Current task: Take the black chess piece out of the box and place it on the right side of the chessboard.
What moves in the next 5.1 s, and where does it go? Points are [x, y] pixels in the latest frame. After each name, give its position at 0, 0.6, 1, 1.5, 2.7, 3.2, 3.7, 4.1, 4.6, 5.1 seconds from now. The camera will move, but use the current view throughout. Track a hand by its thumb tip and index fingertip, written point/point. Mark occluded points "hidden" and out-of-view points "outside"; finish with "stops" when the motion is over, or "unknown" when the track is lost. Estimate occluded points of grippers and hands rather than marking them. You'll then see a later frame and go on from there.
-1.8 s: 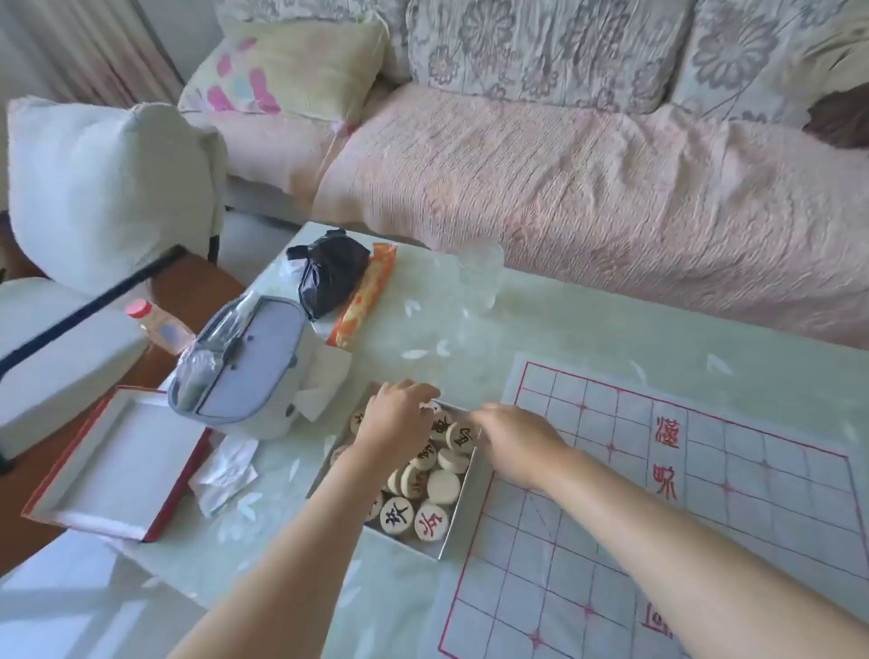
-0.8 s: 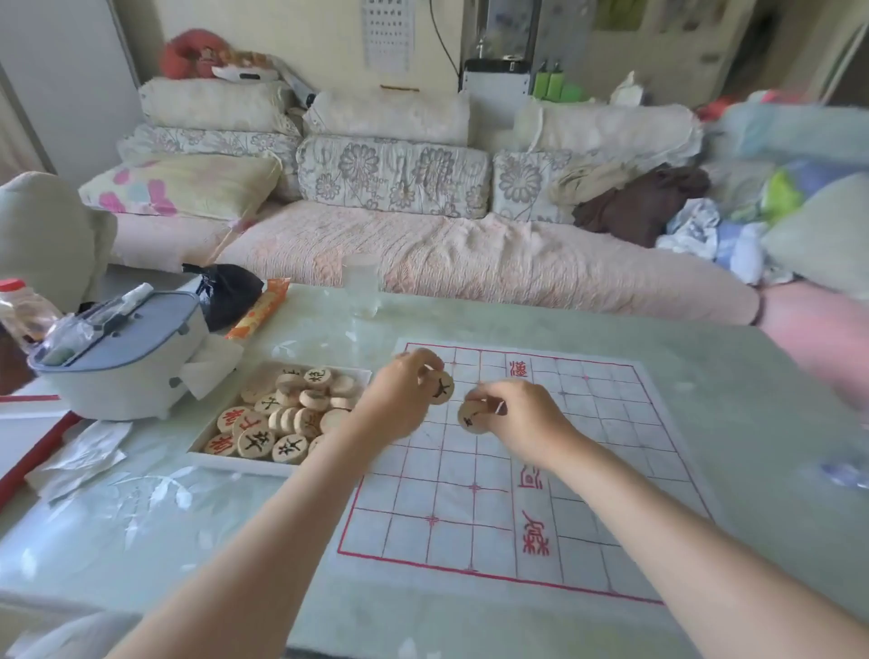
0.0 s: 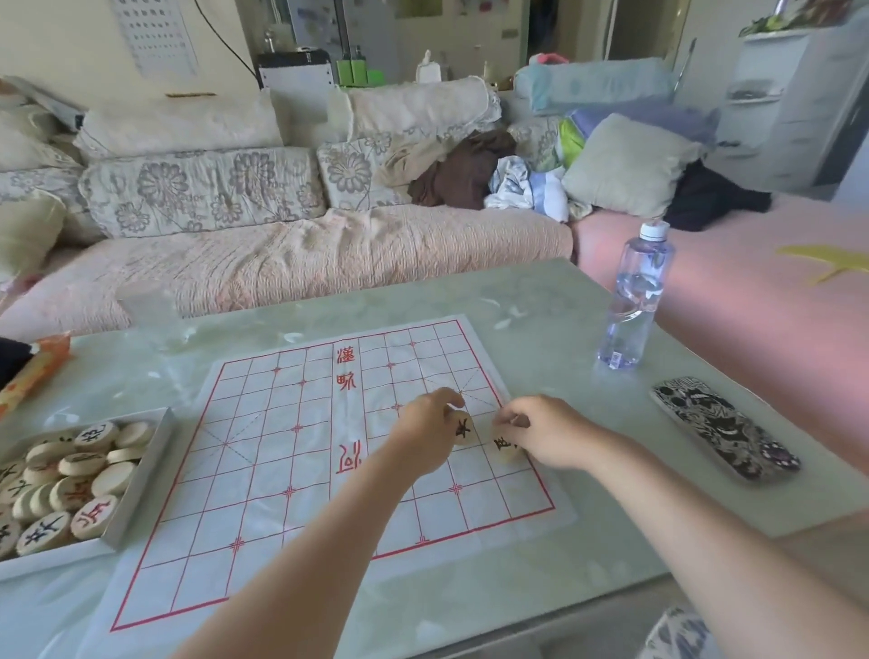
round wooden piece with black horse character: [506, 444] [529, 456] [531, 464] stops
round wooden piece with black chariot character: [462, 429] [490, 423] [512, 434] [553, 488] hidden hidden hidden hidden hidden hidden
round wooden piece with black cannon character: [95, 436] [95, 436] [95, 436] [95, 436] [95, 436] [93, 434] [111, 427] [67, 430] [53, 449] [121, 428]
round wooden piece with black elephant character: hidden hidden hidden hidden hidden hidden hidden hidden [89, 443] [156, 413]
left hand: [447, 409]/[461, 401] [481, 410]/[488, 399] [511, 425]/[497, 424] [524, 457]/[533, 447] [121, 468]/[135, 451] [23, 475]/[52, 442] [21, 476]/[27, 450] [14, 435]/[31, 435] outside/[13, 449] [64, 430]/[89, 423]
right hand: [501, 437]/[495, 428] [525, 471]/[523, 440] [509, 465]/[516, 428] [546, 515]/[564, 490] [177, 464]/[176, 456] [98, 428]/[81, 420] [88, 442]/[77, 426] [56, 448]/[18, 417] [74, 469]/[62, 445] [151, 439]/[143, 402]

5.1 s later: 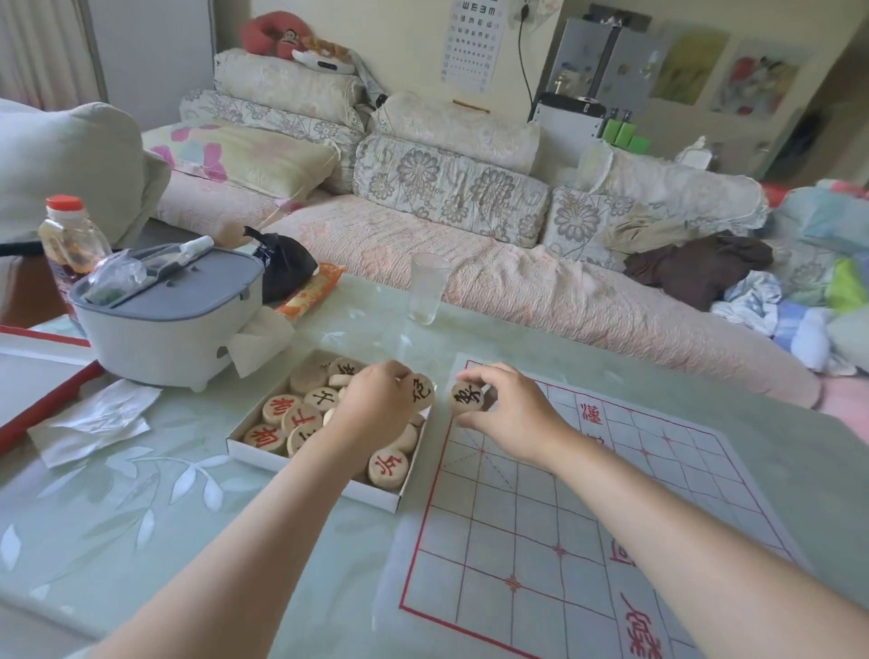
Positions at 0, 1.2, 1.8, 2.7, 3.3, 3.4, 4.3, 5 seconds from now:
round wooden piece with black cannon character: [420, 390] [660, 526] [690, 476] [720, 467] [709, 444] [696, 434] [673, 439] [673, 439]
round wooden piece with black elephant character: [467, 397] [730, 545] [780, 488] hidden hidden hidden [748, 483] [748, 483]
left hand: [402, 375]/[410, 376] [684, 544]/[680, 508] [711, 489]/[703, 459] [742, 485]/[728, 456] [664, 470]/[651, 444] [664, 470]/[650, 443] [584, 434]/[584, 417] [378, 404]/[393, 384]
right hand: [456, 420]/[457, 380] [739, 557]/[738, 544] [780, 480]/[788, 482] [729, 471]/[733, 457] [707, 449]/[719, 440] [694, 440]/[707, 431] [606, 416]/[597, 413] [404, 407]/[404, 393]

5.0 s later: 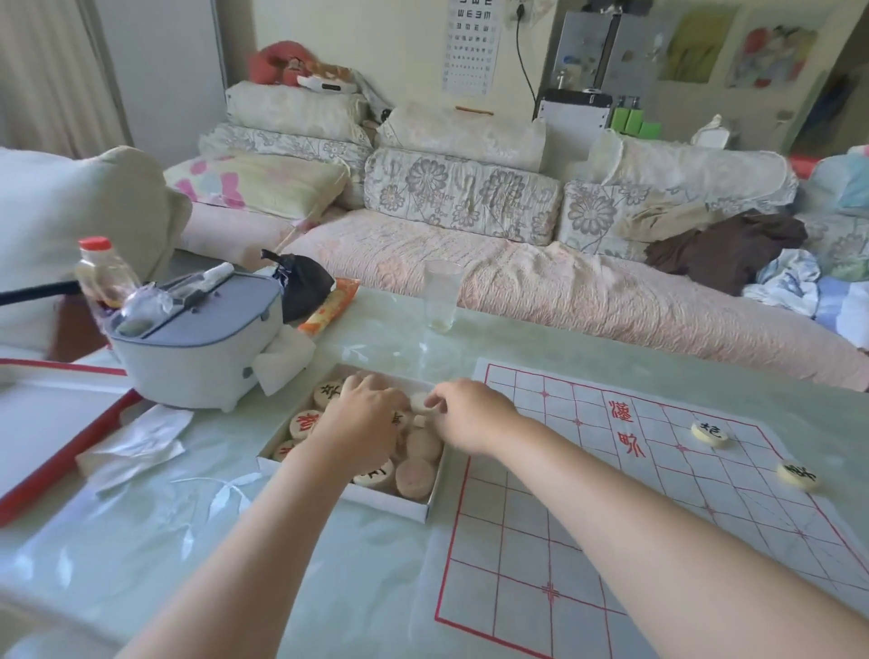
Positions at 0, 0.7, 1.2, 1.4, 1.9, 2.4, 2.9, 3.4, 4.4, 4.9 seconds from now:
round wooden piece with red horse character: hidden [391, 386] [370, 393] [386, 404] [401, 393] [475, 420] [476, 407] [492, 376] [485, 380] [485, 380]
round wooden piece with black chariot character: hidden hidden hidden hidden [461, 403] [535, 489] [533, 491] [533, 491] [533, 492] [604, 513]
left hand: [399, 413]/[413, 393] [397, 394]/[392, 358] [368, 402]/[372, 371] [382, 409]/[394, 388] [397, 408]/[411, 375] [474, 430]/[494, 397] [487, 400]/[482, 406] [456, 429]/[446, 399] [528, 503]/[527, 467] [536, 529]/[537, 470]
right hand: [425, 415]/[424, 401] [412, 376]/[408, 384] [399, 423]/[402, 428] [400, 420]/[399, 416] [448, 414]/[463, 396] [526, 500]/[533, 470] [474, 432]/[475, 396] [484, 388]/[493, 375] [531, 504]/[541, 481] [593, 515]/[610, 513]

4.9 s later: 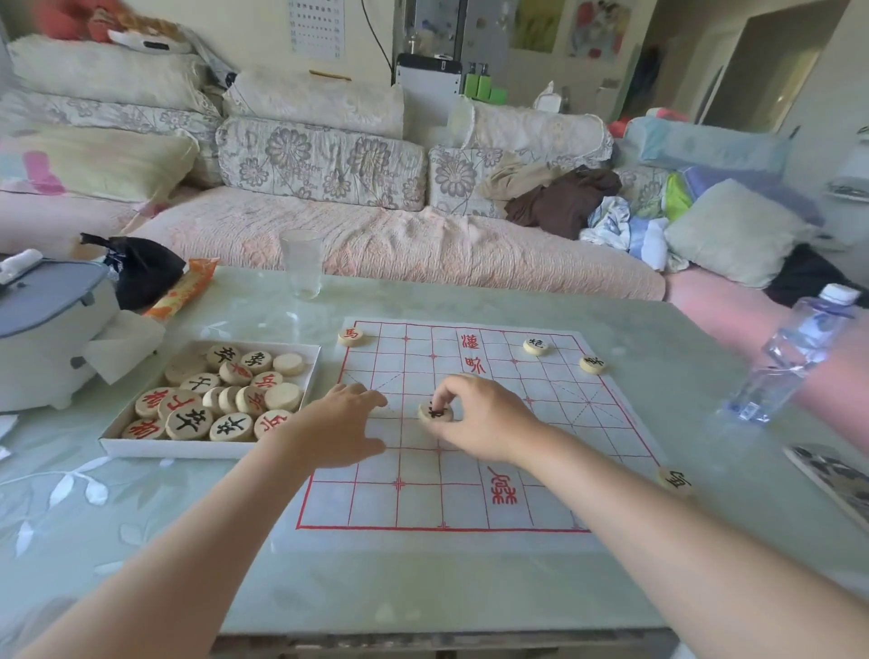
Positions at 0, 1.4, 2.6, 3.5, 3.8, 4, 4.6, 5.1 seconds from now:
round wooden piece with black chariot character: [434, 413] [585, 329] [573, 333] stops
round wooden piece with black elephant character: [257, 361] [257, 361] [257, 361] [253, 359] [255, 359] [244, 341] [166, 332] [190, 332]
round wooden piece with black soldier character: [223, 356] [223, 356] [223, 356] [223, 356] [223, 356] [223, 356] [208, 354] [242, 335]
left hand: [386, 440]/[388, 395] [544, 346]/[545, 343] [388, 344]/[395, 350] [182, 360]/[202, 341] [198, 351]/[210, 330] [201, 336]/[198, 323] [151, 327]/[158, 323] [180, 330]/[189, 332]
right hand: [422, 414]/[438, 411] [582, 328]/[588, 325] [407, 353]/[400, 346] [244, 363]/[247, 350] [262, 361]/[257, 346] [240, 356]/[237, 330] [205, 350]/[227, 345] [220, 337]/[236, 324]

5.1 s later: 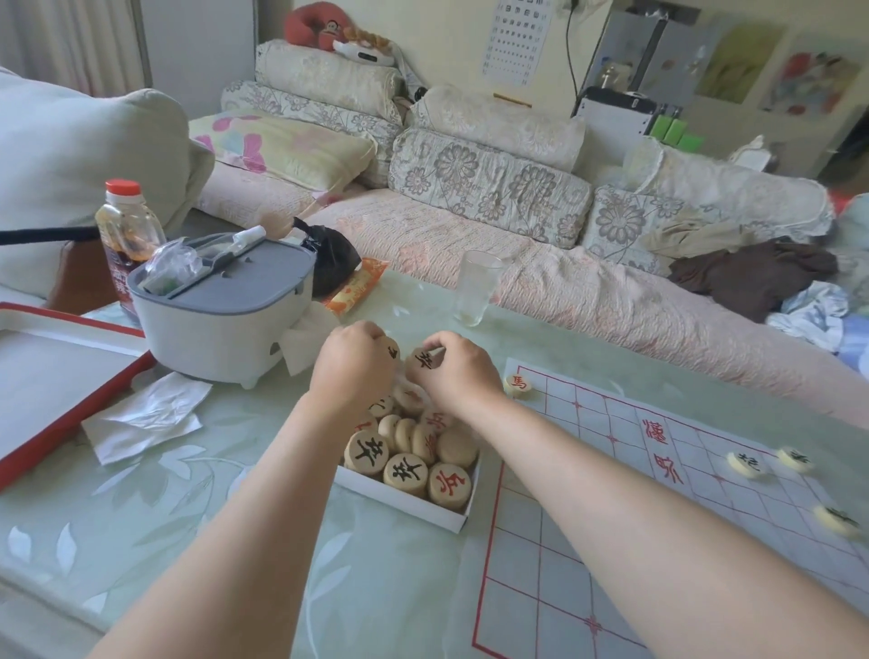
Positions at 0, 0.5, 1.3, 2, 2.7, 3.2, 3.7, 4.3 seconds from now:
round wooden piece with black elephant character: [388, 351] [566, 426] [704, 536] [853, 601] outside outside stops
round wooden piece with black soldier character: [425, 361] [614, 451] [757, 543] stops
left hand: [377, 345]/[380, 346] [559, 403]/[556, 399] [701, 519]/[701, 510] [783, 565]/[771, 548] [818, 593]/[794, 555] [812, 584]/[798, 549] [564, 474]/[562, 453] [353, 412]/[369, 406]
right hand: [408, 360]/[422, 348] [607, 446]/[610, 444] [759, 542]/[767, 541] [835, 598]/[850, 595] outside outside [630, 533]/[612, 524] [406, 435]/[397, 424]

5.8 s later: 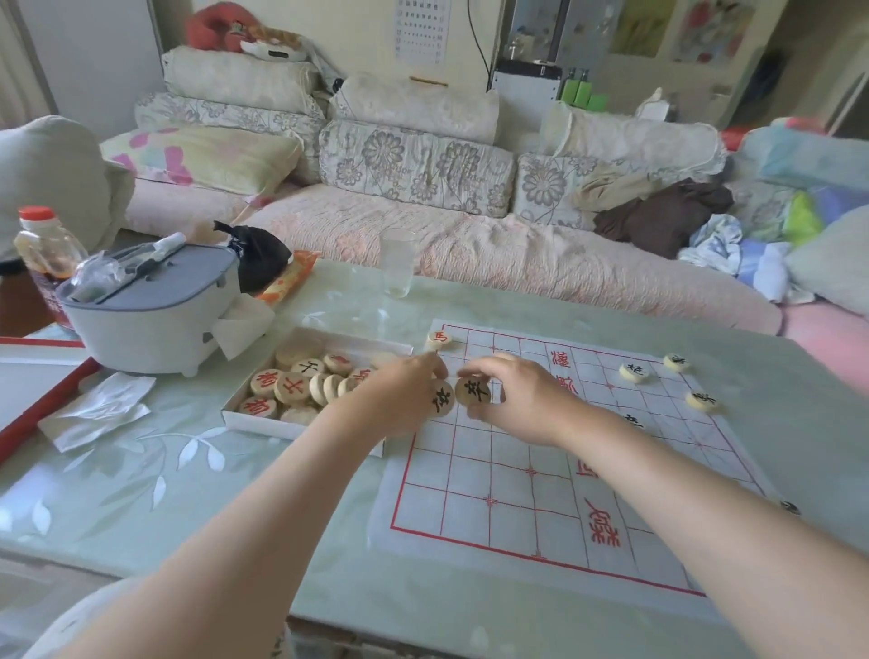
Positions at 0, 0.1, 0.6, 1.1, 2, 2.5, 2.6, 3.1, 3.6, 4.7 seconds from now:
round wooden piece with black soldier character: [474, 390] [517, 394] [661, 464] [674, 498] [673, 498] [673, 498] [673, 498] [673, 498] hidden hidden
round wooden piece with black soldier character: [440, 398] [482, 417] [566, 468] [610, 485] [734, 574] [724, 604] [724, 604] hidden hidden hidden
round wooden piece with black advisor character: [308, 368] [308, 368] [308, 368] [308, 368] [308, 368] [308, 368] [308, 368] [308, 368] [308, 368] [264, 348]
left hand: [430, 382]/[440, 367] [469, 401]/[486, 391] [566, 442]/[574, 447] [600, 473]/[603, 463] [637, 550]/[633, 509] [626, 535]/[615, 494] [608, 511]/[598, 474] [407, 376]/[402, 352] [272, 365]/[285, 351] [245, 336]/[250, 344]
right hand: [467, 410]/[457, 373] [504, 406]/[501, 378] [666, 489]/[660, 457] [664, 505]/[667, 492] [721, 591]/[724, 559] [682, 553]/[684, 551] [654, 532]/[658, 533] [446, 418]/[439, 413] [317, 359]/[313, 348] [281, 356]/[284, 341]

